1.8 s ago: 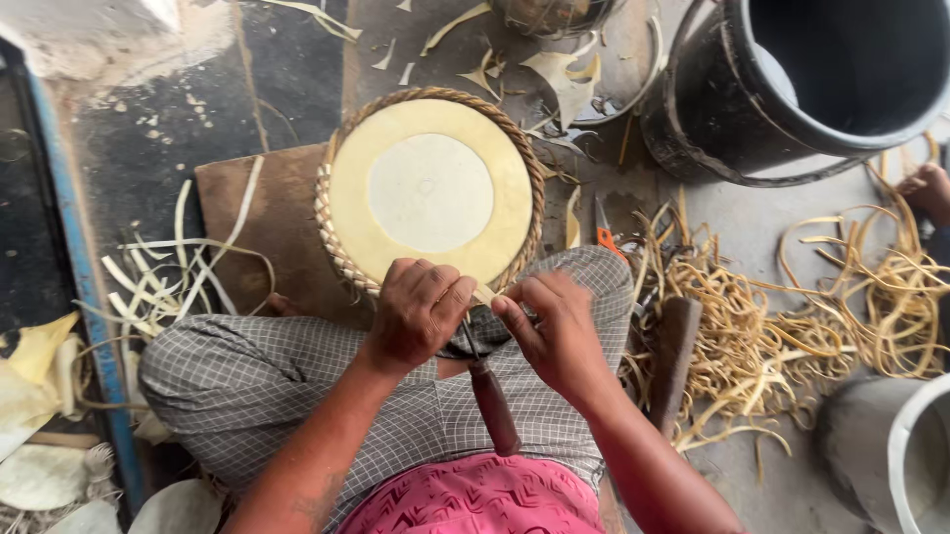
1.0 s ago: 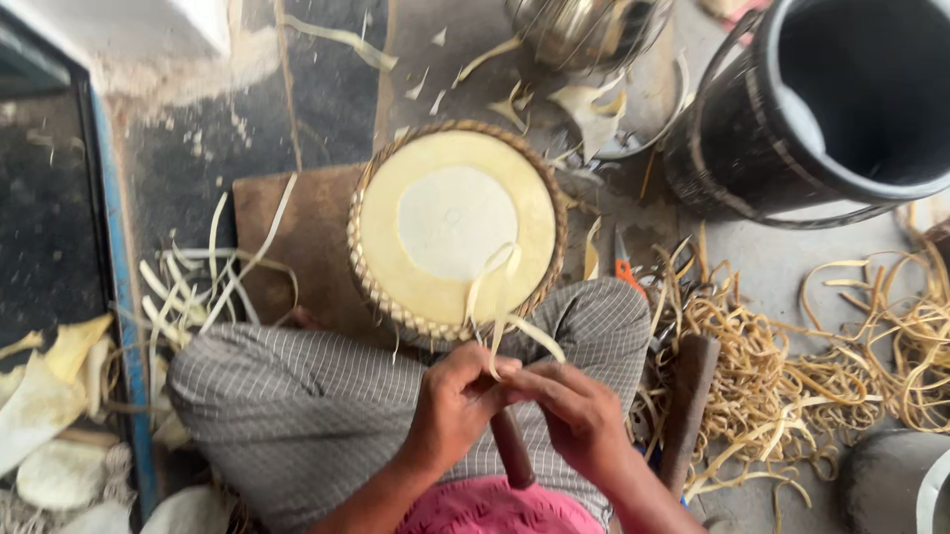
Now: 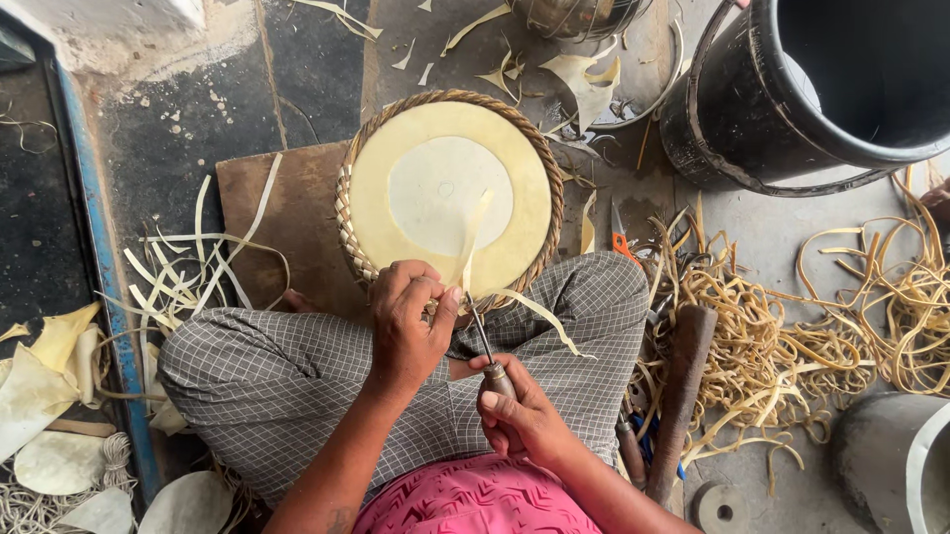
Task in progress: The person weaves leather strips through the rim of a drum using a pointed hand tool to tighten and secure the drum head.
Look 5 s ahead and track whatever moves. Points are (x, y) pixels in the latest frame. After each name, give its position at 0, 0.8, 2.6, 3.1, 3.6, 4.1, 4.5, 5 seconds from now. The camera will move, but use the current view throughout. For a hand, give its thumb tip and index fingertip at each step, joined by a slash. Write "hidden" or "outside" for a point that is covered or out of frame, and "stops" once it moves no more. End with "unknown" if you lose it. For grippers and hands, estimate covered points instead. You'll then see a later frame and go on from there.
drum with cream head and partly woven rim: (450, 205) (451, 201) (407, 187) (408, 190) (395, 190) (402, 197) (406, 192) (413, 183)
awl with wooden handle: (496, 378) (504, 375) (666, 393) (666, 393) (666, 393) (666, 393) (666, 393) (571, 390)
pale leather strip: (472, 242) (473, 234) (422, 222) (495, 244) (466, 311) (477, 355) (451, 321) (488, 367)
left hand: (457, 291)/(441, 298) (459, 288)/(443, 298) (389, 283)/(376, 284) (399, 290)/(392, 280) (384, 293)/(379, 285) (385, 314)/(380, 299) (388, 312)/(385, 295) (396, 313)/(396, 298)
right hand: (485, 395)/(475, 365) (481, 394)/(472, 364) (473, 348)/(472, 317) (472, 337)/(476, 325) (456, 353)/(465, 338) (478, 363)/(466, 394) (443, 341)/(433, 366) (542, 396)/(539, 375)

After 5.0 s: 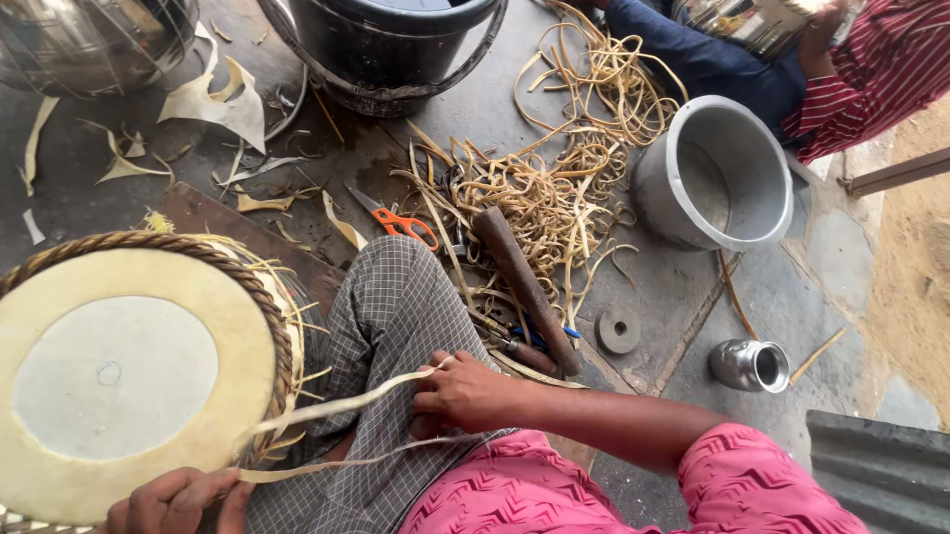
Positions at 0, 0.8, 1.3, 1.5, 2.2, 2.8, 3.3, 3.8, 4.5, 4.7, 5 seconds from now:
drum with cream head and partly woven rim: (131, 374) (121, 431) (80, 449) (82, 445) (69, 462) (93, 453) (83, 476) (86, 483) (86, 483) (86, 483) (84, 468)
awl with wooden handle: (426, 423) (243, 433) outside outside outside outside outside outside outside outside outside
pale leather strip: (344, 403) (344, 403) (344, 403) (344, 403) (344, 403) (335, 381) (345, 417) (329, 431) (311, 415) (218, 437) (222, 432)
left hand: (245, 486)/(226, 480) (306, 470)/(283, 450) (299, 475)/(277, 457) (295, 475)/(277, 463) (292, 467)/(272, 472) (273, 453)/(232, 439) (266, 450)/(259, 445) (395, 507)/(364, 484) (362, 491)/(355, 491) (259, 489)/(259, 502) (231, 487)/(220, 499)
right hand: (437, 421)/(419, 407) (274, 421)/(263, 317) (212, 484)/(180, 401) (167, 522)/(121, 499) (389, 480)/(358, 437) (373, 488)/(347, 452) (398, 424)/(399, 431) (400, 493)/(382, 481) (392, 461)/(382, 408) (395, 444)/(388, 407) (361, 516)/(346, 464)

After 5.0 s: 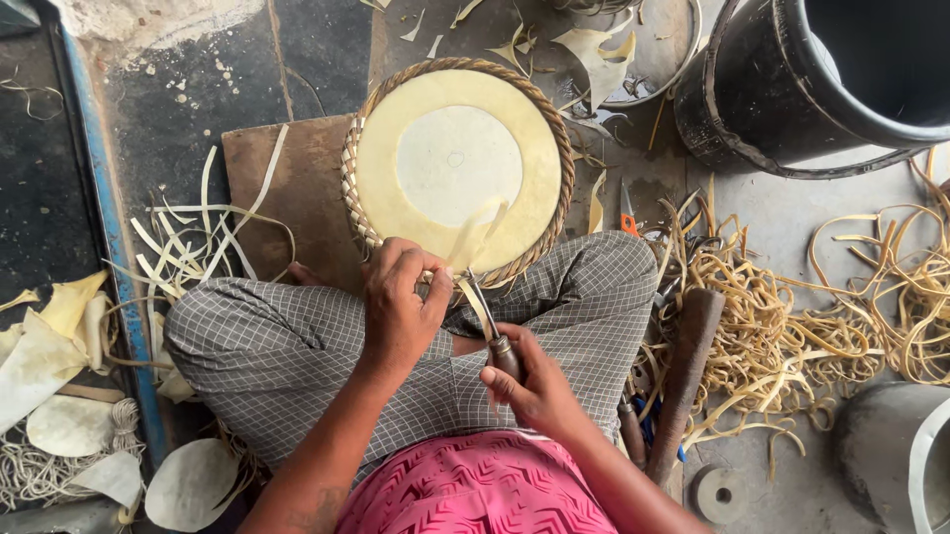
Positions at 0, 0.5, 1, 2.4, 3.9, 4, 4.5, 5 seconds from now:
drum with cream head and partly woven rim: (457, 175) (457, 172) (456, 176) (464, 196) (485, 205) (482, 211) (459, 210) (450, 189)
awl with wooden handle: (502, 352) (497, 345) (499, 354) (508, 396) (508, 396) (505, 394) (492, 383) (606, 308)
pale leather strip: (477, 309) (477, 309) (477, 309) (504, 349) (477, 342) (477, 342) (477, 342) outside
pale leather strip: (478, 233) (502, 272) (516, 282) (568, 392) (589, 401) stops
left hand: (446, 270)/(437, 270) (452, 276)/(441, 276) (459, 277)/(449, 278) (469, 286)/(456, 284) (450, 303)/(460, 293) (452, 302)/(461, 296) (464, 266)/(443, 249) (464, 184)/(427, 198)
right hand: (481, 371)/(489, 331) (477, 365)/(484, 330) (477, 364)/(480, 333) (571, 396)/(570, 387) (532, 341)/(524, 354) (504, 371)/(505, 362) (505, 380)/(503, 369) (604, 334)/(602, 297)

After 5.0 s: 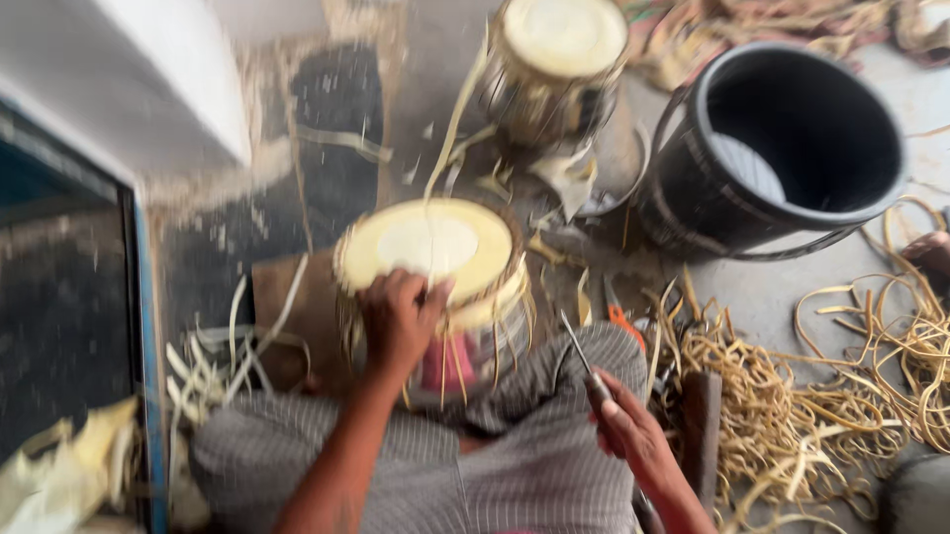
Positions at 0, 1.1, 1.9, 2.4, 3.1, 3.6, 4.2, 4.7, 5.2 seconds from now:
awl with wooden handle: (595, 386) (512, 362) (492, 374) (477, 380) (486, 403) (486, 403) (486, 403) (486, 403) (484, 383)
pale leather strip: (448, 141) (539, 298) (548, 324) (532, 351) (496, 379) (454, 310) (434, 308) (437, 313) (427, 295)
left hand: (451, 286)/(422, 301) (460, 289)/(452, 287) (480, 316)/(448, 297) (476, 341)/(461, 328) (463, 349)/(458, 347) (462, 341)/(454, 343) (467, 357)/(470, 343) (472, 358)/(470, 348) (451, 337)/(446, 336)
right hand: (598, 411)/(594, 377) (523, 385)/(523, 343) (502, 381)/(490, 351) (467, 417)/(486, 360) (529, 417)/(525, 426) (499, 363)/(500, 358) (474, 368)/(480, 315) (479, 363)/(486, 304) (497, 416)/(500, 386)

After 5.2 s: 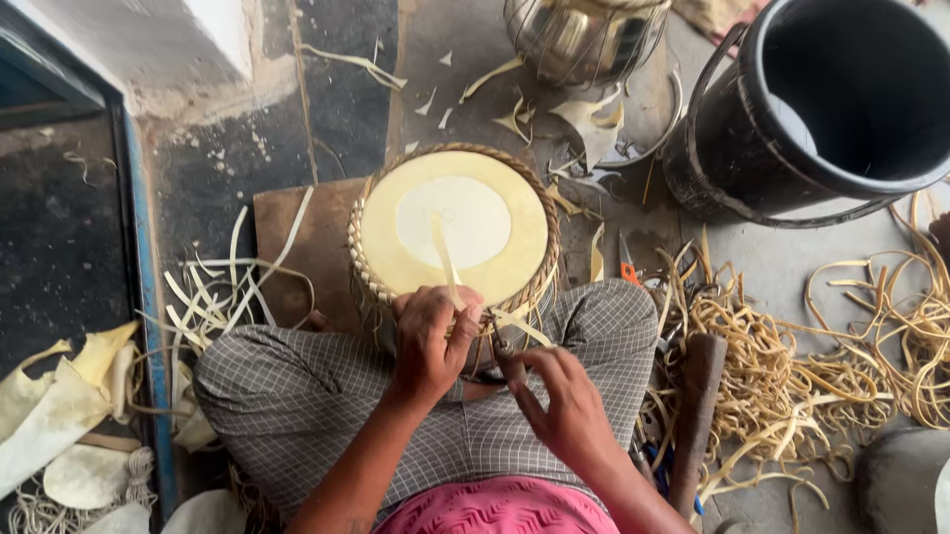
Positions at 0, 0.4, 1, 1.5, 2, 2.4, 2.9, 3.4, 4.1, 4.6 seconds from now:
drum with cream head and partly woven rim: (453, 245) (453, 248) (453, 249) (438, 255) (444, 256) (456, 257) (470, 255) (461, 244) (443, 208) (450, 200)
awl with wooden handle: (505, 356) (504, 365) (508, 393) (532, 460) (553, 439) hidden hidden hidden (559, 340) (524, 285)
pale leather strip: (445, 260) (445, 263) (451, 255) (454, 283) (467, 284) (503, 326) (523, 355) (518, 402) stops
pale leather strip: (524, 328) (524, 328) (524, 328) (524, 328) (524, 328) (524, 328) (524, 328) (524, 328) (602, 153) (570, 177)
left hand: (474, 309)/(469, 307) (478, 306)/(469, 306) (498, 319)/(486, 301) (472, 309)/(461, 306) (478, 323)/(474, 310) (492, 325)/(488, 327) (499, 333)/(500, 325) (503, 335)/(496, 305) (465, 215)/(450, 218) (463, 198)/(451, 202)
right hand: (515, 389)/(520, 359) (502, 387)/(513, 354) (499, 418)/(499, 379) (564, 486)/(557, 473) (493, 335)/(496, 334) (513, 382)/(522, 357) (521, 371)/(530, 367) (536, 437)/(537, 406) (559, 363)/(556, 330) (522, 308)/(527, 265)

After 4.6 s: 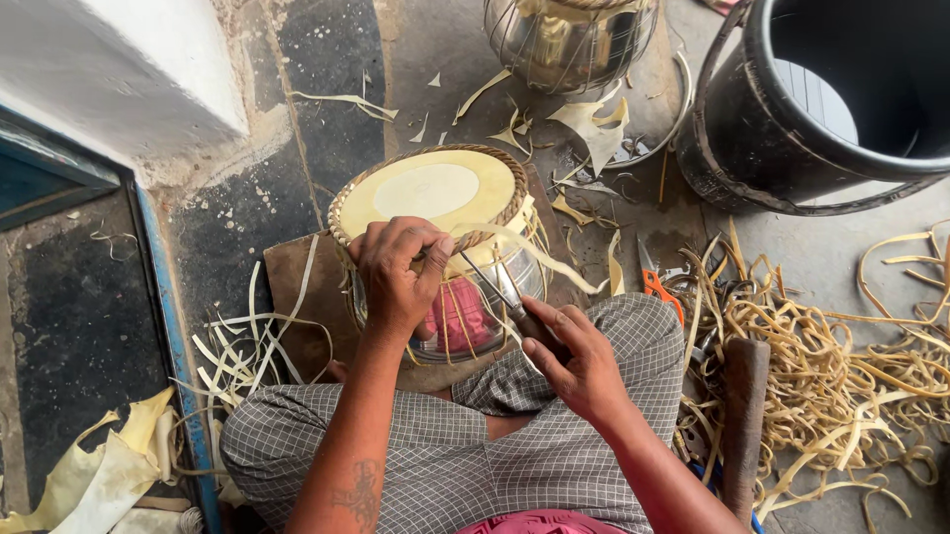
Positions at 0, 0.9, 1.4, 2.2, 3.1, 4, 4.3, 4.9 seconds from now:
drum with cream head and partly woven rim: (439, 242) (449, 246) (451, 277) (437, 305) (429, 298) stops
awl with wooden handle: (527, 322) (503, 323) (502, 411) (502, 411) (502, 411) (502, 411) (502, 411) (497, 389)
pale leather strip: (534, 252) (529, 309) (532, 370) (464, 354) (462, 334) (459, 328) (450, 333) (441, 289)
left hand: (452, 239)/(441, 243) (502, 291)/(472, 277) (495, 355)/(486, 356) (482, 404)/(469, 387) (472, 378)/(456, 387) (486, 381)/(472, 374) (483, 384)/(473, 374) (471, 333)/(460, 329)
right hand: (527, 345)/(529, 298) (498, 367)/(513, 321) (533, 406)/(545, 387) (504, 396)/(497, 387) (519, 376)/(520, 342) (497, 375)/(497, 365) (502, 366)/(504, 358) (489, 424)/(504, 391)

